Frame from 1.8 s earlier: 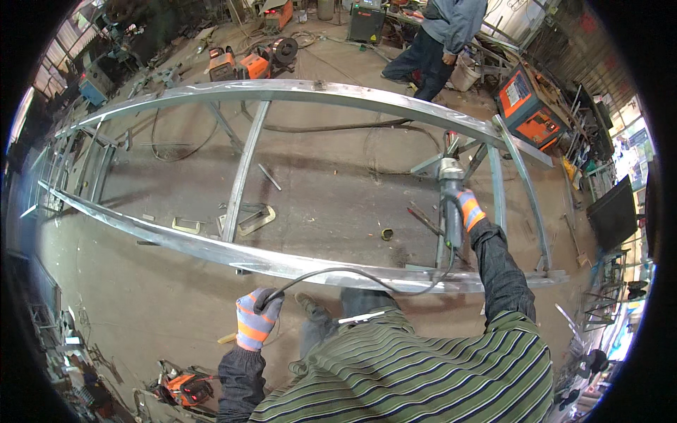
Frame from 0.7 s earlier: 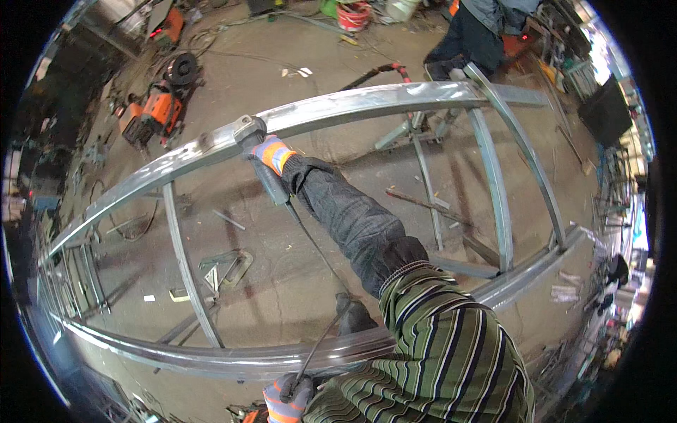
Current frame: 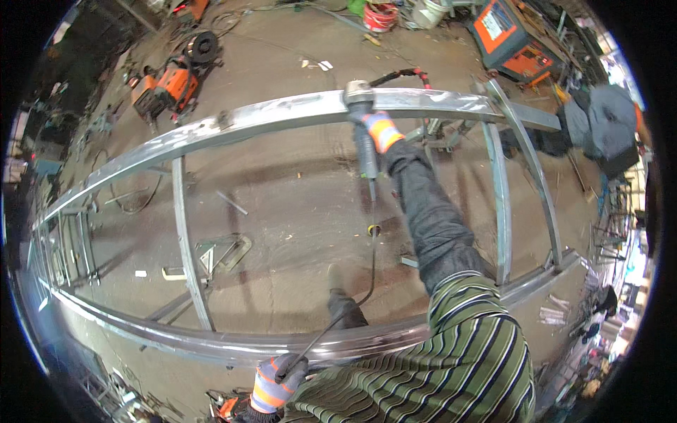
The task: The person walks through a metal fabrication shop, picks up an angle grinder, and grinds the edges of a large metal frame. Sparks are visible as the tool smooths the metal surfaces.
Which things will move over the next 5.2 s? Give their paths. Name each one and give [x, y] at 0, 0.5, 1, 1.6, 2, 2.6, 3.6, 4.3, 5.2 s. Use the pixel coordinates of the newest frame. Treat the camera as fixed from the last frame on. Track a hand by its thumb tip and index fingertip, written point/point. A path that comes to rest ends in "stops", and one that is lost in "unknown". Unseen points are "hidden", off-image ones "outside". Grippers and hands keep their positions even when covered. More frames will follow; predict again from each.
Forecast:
angle grinder: [363, 125] [322, 136] [207, 230] [140, 316] [128, 312] [130, 339] [88, 305] [75, 292] [53, 281]
black grinder power cord: [354, 307] [277, 324] [208, 364] [157, 397] [128, 387] hidden [112, 344] [85, 336] [60, 309]
left hand: [303, 369]/[303, 364] [242, 393]/[236, 383] [184, 410]/[178, 407] [135, 412]/[129, 411] [122, 395]/[120, 394] [101, 348]/[101, 346] [106, 353]/[107, 352] [83, 347]/[84, 347] [65, 288]/[60, 281]
right hand: [354, 113]/[356, 119] [307, 121]/[313, 125] [188, 214]/[202, 219] [138, 323]/[142, 314] [126, 320]/[131, 310] [130, 349]/[133, 341] [88, 310]/[92, 307] [74, 298]/[77, 290] [54, 286]/[56, 282]

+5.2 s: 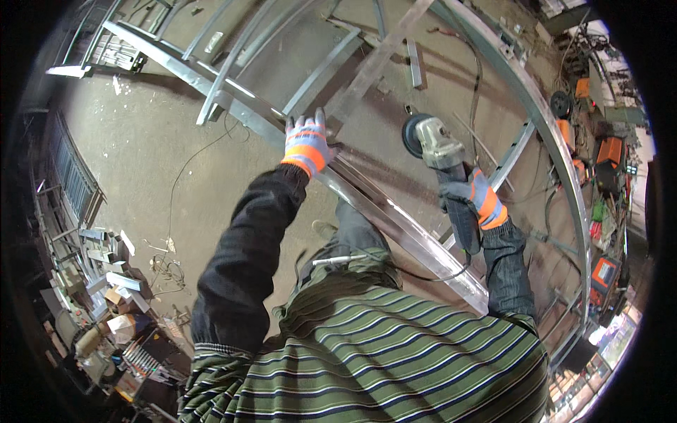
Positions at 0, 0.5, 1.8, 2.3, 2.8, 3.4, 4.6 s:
angle grinder: [450, 176] [428, 168] [363, 183] [334, 149] [324, 142] [427, 236] [384, 199]
black grinder power cord: [428, 279] [425, 258] [406, 249] [392, 230] [391, 227] [446, 282] [416, 273]
short flat metal strip: hidden hidden [190, 177] [215, 230] [220, 226] [346, 128] [344, 103]
long wide flat metal bar: [376, 63] [325, 66] [309, 67] stops
left hand: [333, 148]/[317, 111] [303, 146]/[304, 120] [182, 179]/[194, 169] [208, 234]/[217, 224] [216, 231]/[223, 219] [326, 137]/[334, 121] [319, 114]/[330, 100]
right hand: [444, 189]/[442, 179] [423, 182]/[425, 179] [362, 197]/[365, 182] [326, 160]/[331, 152] [312, 154]/[320, 143] [424, 257]/[427, 231] [393, 225]/[396, 209]

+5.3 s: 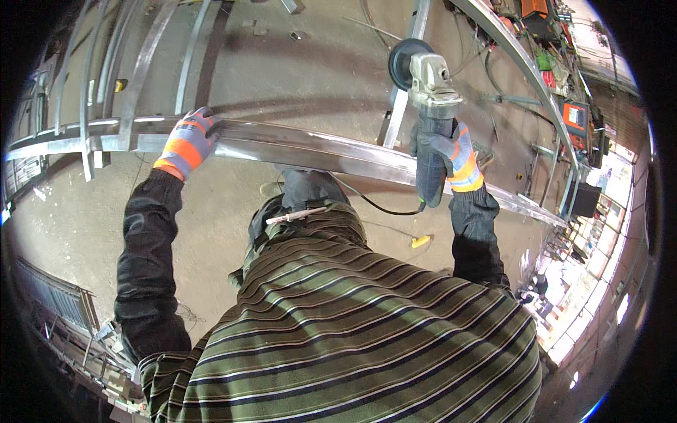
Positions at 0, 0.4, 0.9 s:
angle grinder: [434, 118] [178, 137] [149, 373]
left hand: [217, 135]/[218, 115] [241, 249]/[216, 235] [206, 355]/[198, 369]
right hand: [425, 137]/[419, 120] [199, 128]/[180, 107] [137, 379]/[144, 383]

